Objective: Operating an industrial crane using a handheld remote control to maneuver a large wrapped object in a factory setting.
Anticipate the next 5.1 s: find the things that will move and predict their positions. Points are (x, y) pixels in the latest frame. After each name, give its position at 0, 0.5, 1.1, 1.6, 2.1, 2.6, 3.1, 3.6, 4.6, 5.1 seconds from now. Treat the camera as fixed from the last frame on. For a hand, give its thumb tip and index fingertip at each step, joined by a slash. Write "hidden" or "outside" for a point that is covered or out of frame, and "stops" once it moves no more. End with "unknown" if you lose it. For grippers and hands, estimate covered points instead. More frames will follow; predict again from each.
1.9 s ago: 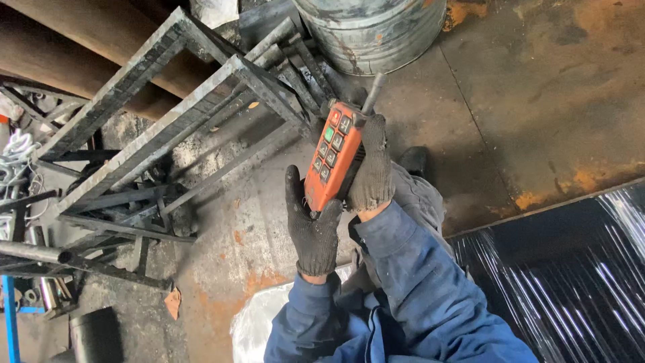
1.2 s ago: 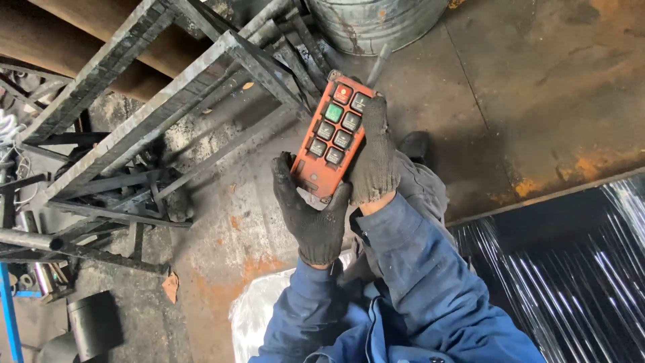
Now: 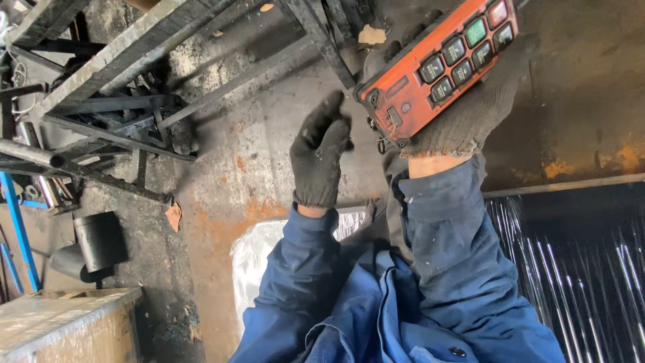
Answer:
orange crane remote control: hidden hidden (416, 73) (410, 92) (409, 99) (402, 92) (400, 81) (369, 92) (336, 106) (337, 124)
left hand: (342, 124)/(335, 97) (353, 128)/(339, 89) (317, 155)/(313, 140) (272, 145)/(295, 141) (285, 143)/(309, 137) (276, 157)/(270, 140) (265, 163)/(270, 149) (344, 167)/(295, 110) (365, 163)/(325, 110) (342, 172)/(320, 121)

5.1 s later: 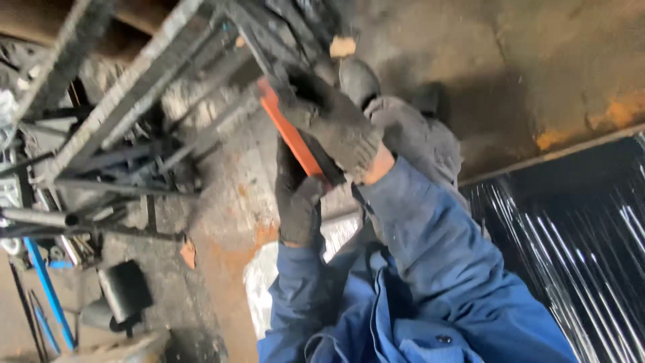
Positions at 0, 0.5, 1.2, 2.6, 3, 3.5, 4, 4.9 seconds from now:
orange crane remote control: (300, 133) (319, 108) (307, 114) (335, 112) (346, 102) (334, 113) (317, 121) (319, 124)
left hand: (313, 177)/(288, 133) (324, 166)/(300, 127) (303, 164)/(287, 132) (331, 181)/(330, 166) (327, 178)/(330, 184) (291, 185)/(289, 133) (329, 189)/(297, 135) (308, 180)/(269, 163)
right hand: (285, 102)/(286, 63) (324, 75)/(339, 38) (308, 78)/(319, 34) (396, 56)/(338, 38) (421, 49)/(355, 20) (379, 58)/(332, 51) (327, 85)/(326, 45) (356, 60)/(317, 57)

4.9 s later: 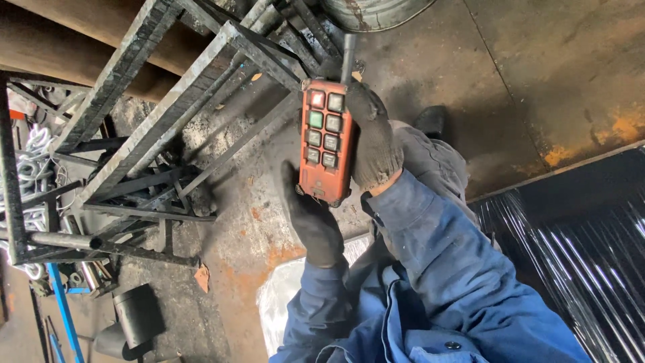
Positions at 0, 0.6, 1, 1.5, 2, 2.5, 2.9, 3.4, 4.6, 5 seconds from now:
orange crane remote control: (326, 141) (318, 153) (310, 157) (321, 158) (311, 172) (318, 177) (332, 155) (330, 155) (332, 153) (309, 160)
left hand: (318, 193)/(282, 178) (343, 199)/(336, 177) (285, 200)/(311, 169) (325, 197)/(307, 164) (316, 195)/(302, 169) (322, 198)/(313, 171) (325, 205)/(313, 164) (335, 194)/(314, 160) (330, 210)/(304, 162) (287, 209)/(312, 187)
right hand: (356, 85)/(324, 84) (339, 107)/(324, 108) (319, 118)/(301, 109) (301, 133)/(311, 94) (283, 165)/(289, 105) (286, 160)/(291, 112) (316, 113)/(336, 65) (318, 115)/(344, 66) (342, 108)/(333, 86) (355, 98)/(323, 95)

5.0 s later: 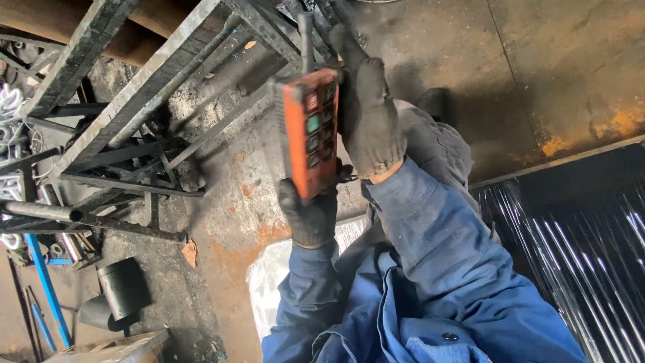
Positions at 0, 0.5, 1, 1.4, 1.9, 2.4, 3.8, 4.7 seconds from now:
orange crane remote control: (309, 133) (313, 156) (330, 127) (311, 134) (317, 146) (318, 142) (271, 165) (293, 140)
left hand: (284, 185)/(310, 163) (341, 193)/(331, 175) (318, 170)/(286, 139) (304, 181)/(308, 142) (288, 178)/(318, 149) (319, 176)/(328, 160) (256, 176)/(264, 147) (255, 171)/(260, 141)
right hand: (365, 66)/(328, 62) (374, 69)/(312, 65) (368, 67)/(336, 58) (355, 80)/(340, 68) (334, 88)/(325, 71) (324, 85)/(331, 46) (273, 156)/(273, 101) (283, 135)/(286, 104)

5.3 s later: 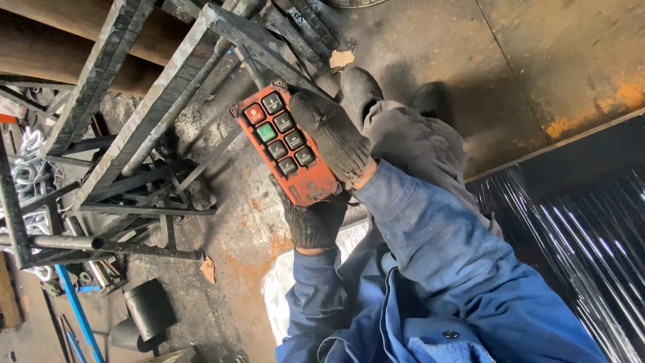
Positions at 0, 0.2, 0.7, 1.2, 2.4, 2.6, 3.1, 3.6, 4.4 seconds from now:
orange crane remote control: (286, 147) (288, 143) (288, 152) (280, 153) (307, 131) (307, 130) (305, 112) (316, 117) (350, 86)
left hand: (297, 177)/(309, 154) (286, 177)/(306, 151) (257, 191)/(285, 161) (260, 196)/(246, 167) (330, 179)/(259, 168) (325, 177)/(277, 161) (330, 197)/(290, 177) (291, 195)/(301, 158) (263, 181)/(304, 152)
right hand: (302, 114)/(279, 93) (304, 113)/(283, 98) (298, 109)/(293, 83) (276, 123)/(277, 97) (343, 56)/(323, 52) (327, 68)/(344, 43) (331, 93)/(323, 72) (330, 108)/(322, 89) (386, 160)/(372, 146)

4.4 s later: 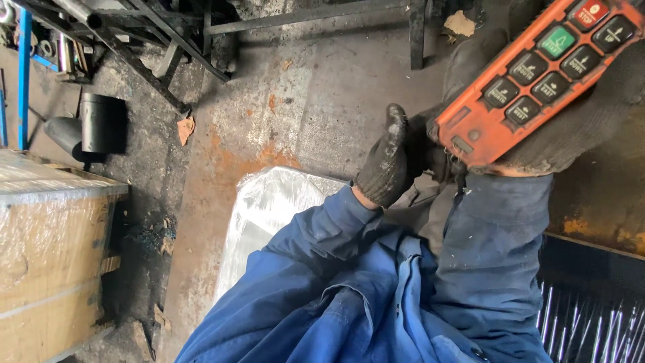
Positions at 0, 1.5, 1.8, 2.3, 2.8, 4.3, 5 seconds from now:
orange crane remote control: (534, 79) outside outside (443, 111) (450, 94) (465, 106) (375, 95)
left hand: (397, 113)/(446, 113) (374, 106)/(404, 106) (394, 109)/(428, 91) (373, 110)/(413, 102) (363, 109)/(401, 95) (437, 136)/(441, 97) (369, 136)/(391, 109)
right hand: (497, 177)/(490, 153) outside outside (515, 94)/(576, 26) (575, 67)/(597, 14) (487, 74)/(569, 14) (536, 45)/(529, 5)

